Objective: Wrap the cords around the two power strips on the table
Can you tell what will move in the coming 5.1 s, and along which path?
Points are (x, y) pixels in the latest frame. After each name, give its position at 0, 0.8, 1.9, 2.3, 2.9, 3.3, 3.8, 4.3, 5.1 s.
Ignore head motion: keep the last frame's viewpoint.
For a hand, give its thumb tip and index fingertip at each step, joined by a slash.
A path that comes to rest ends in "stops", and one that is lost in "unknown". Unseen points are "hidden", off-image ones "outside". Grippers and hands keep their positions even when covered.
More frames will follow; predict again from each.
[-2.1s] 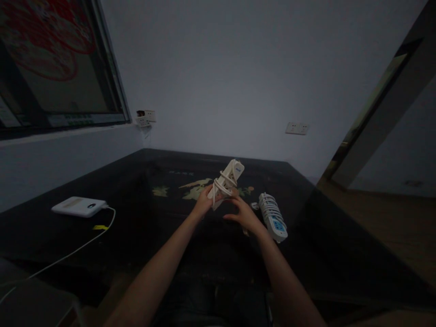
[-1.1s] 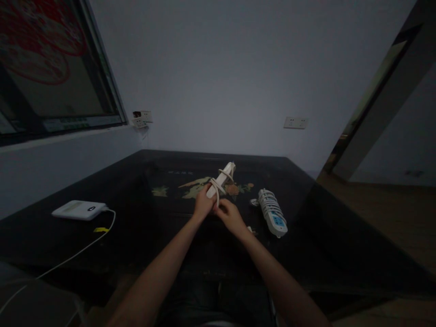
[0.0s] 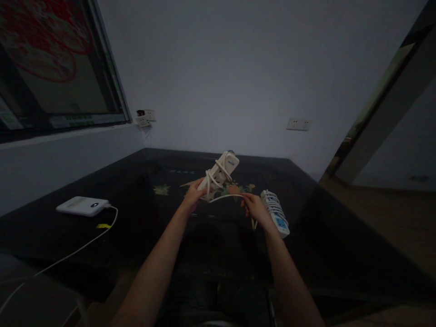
cream power strip with cord: (219, 175) (229, 188) (223, 191) (218, 174) (220, 194) (227, 201) (198, 174) (224, 208) (218, 175)
left hand: (213, 190)/(212, 180) (220, 198)/(224, 191) (212, 198)/(218, 189) (211, 190)/(211, 180) unknown
right hand: (242, 196)/(238, 197) (216, 206)/(217, 210) (245, 190)/(246, 194) (253, 188)/(252, 191) (272, 183)/(267, 184) (280, 184)/(273, 185) (284, 184)/(277, 184) (306, 191)/(297, 191) (271, 184)/(268, 185)

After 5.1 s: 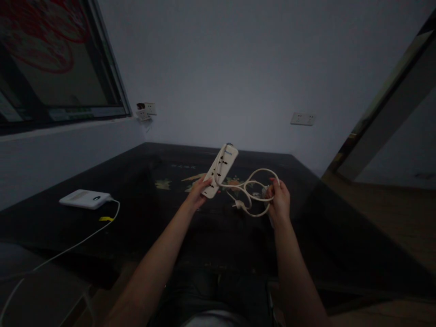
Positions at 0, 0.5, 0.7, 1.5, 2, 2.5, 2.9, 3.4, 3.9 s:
cream power strip with cord: (220, 170) (218, 174) (221, 177) (208, 177) (208, 180) (209, 181) (209, 180) (216, 187) (217, 190)
left hand: (213, 180)/(215, 175) (216, 182)/(218, 178) (219, 182)/(221, 179) (205, 179)/(208, 176) (207, 181)/(208, 178) (208, 182)/(208, 179) (207, 182)/(207, 179) (215, 188)/(218, 186) (216, 188)/(219, 186)
right hand: (274, 179)/(271, 180) (263, 184)/(263, 181) (260, 185)/(265, 178) (241, 193)/(243, 195) (232, 212)/(234, 216) (231, 204)/(231, 207) (234, 198)/(236, 202) (230, 200)/(230, 197) (240, 177)/(243, 179)

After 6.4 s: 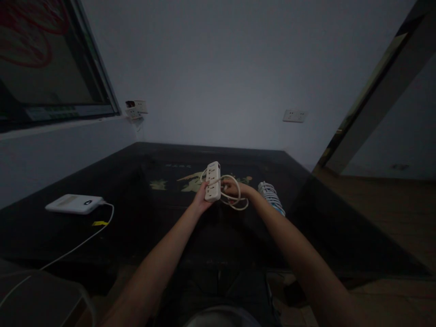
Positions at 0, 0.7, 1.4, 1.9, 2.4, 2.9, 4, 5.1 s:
cream power strip with cord: (213, 181) (216, 182) (220, 181) (224, 188) (225, 187) (231, 185) (235, 186) (244, 192)
left hand: (210, 183)/(217, 180) (214, 184)/(218, 183) (219, 185)/(217, 180) (224, 193)/(221, 182) (225, 193)/(222, 178) (226, 196)/(229, 184) (227, 196)/(230, 184) (238, 204)/(234, 181)
right hand: (223, 191)/(218, 187) (241, 162)/(246, 160) (246, 161)/(248, 158) (235, 172)/(234, 165) (237, 170)/(236, 168) (239, 167)/(239, 167) (240, 157)/(239, 154) (245, 182)/(247, 182)

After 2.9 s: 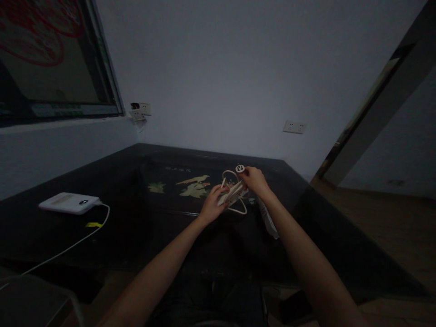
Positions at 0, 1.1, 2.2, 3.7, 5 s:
cream power strip with cord: (232, 193) (235, 193) (244, 200) (241, 200) (236, 200)
left hand: (226, 204)/(229, 191) (227, 203)/(230, 191) (238, 212)/(234, 189) (237, 211)/(230, 189) (231, 207)/(225, 187)
right hand: (240, 174)/(240, 174) (242, 165)/(241, 162) (246, 190)/(248, 190) (239, 197)/(246, 195) (229, 190)/(224, 187)

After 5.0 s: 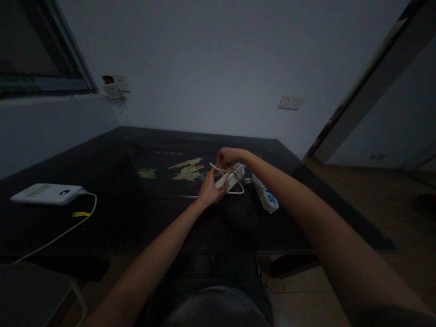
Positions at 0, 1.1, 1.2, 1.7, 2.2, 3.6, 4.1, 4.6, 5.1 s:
cream power strip with cord: (230, 179) (221, 179) (219, 179) (213, 168) (228, 167) (223, 166) (216, 174) (183, 167) (154, 165)
left hand: (226, 186)/(219, 167) (218, 183)/(211, 165) (219, 183)/(211, 165) (210, 170)/(203, 162) (215, 171)/(211, 167) (211, 175)/(212, 170) (215, 173)/(209, 158) (185, 165)/(179, 151) (159, 166)/(157, 157)
right hand: (223, 169)/(217, 167) (230, 174)/(227, 173) (229, 175)/(226, 174) (219, 177)/(217, 181) (226, 171)/(224, 173) (227, 175)/(226, 172) (215, 184)/(214, 187) (213, 186)/(211, 189) (210, 190)/(209, 192)

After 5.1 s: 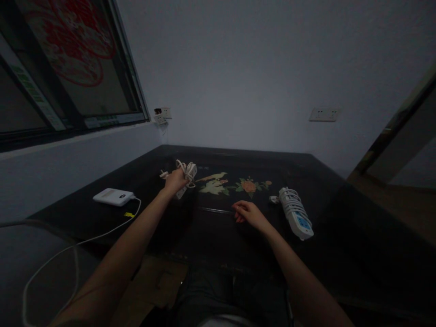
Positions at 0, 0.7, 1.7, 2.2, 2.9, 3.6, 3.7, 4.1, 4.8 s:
cream power strip with cord: (185, 179) (195, 187) (193, 194) (192, 195) (197, 192) (192, 195) stops
white and blue power strip with cord: (296, 213) (296, 213) (296, 213) (296, 213) (292, 209) (260, 183) (254, 182) (254, 189) (250, 194)
left hand: (189, 180)/(188, 172) (199, 193)/(207, 186) (184, 215)/(193, 199) (185, 215)/(189, 206) (190, 201)/(190, 191) (259, 207)/(259, 195) (259, 211)/(257, 195) (248, 210)/(247, 196) (233, 210)/(240, 197)
right hand: (233, 207)/(232, 209) (233, 208)/(232, 210) (235, 209)/(233, 210) (272, 206)/(268, 200) (285, 215)/(292, 196) (254, 195)/(266, 175) (250, 195)/(260, 177) (277, 189)/(281, 180) (287, 186)/(282, 189)

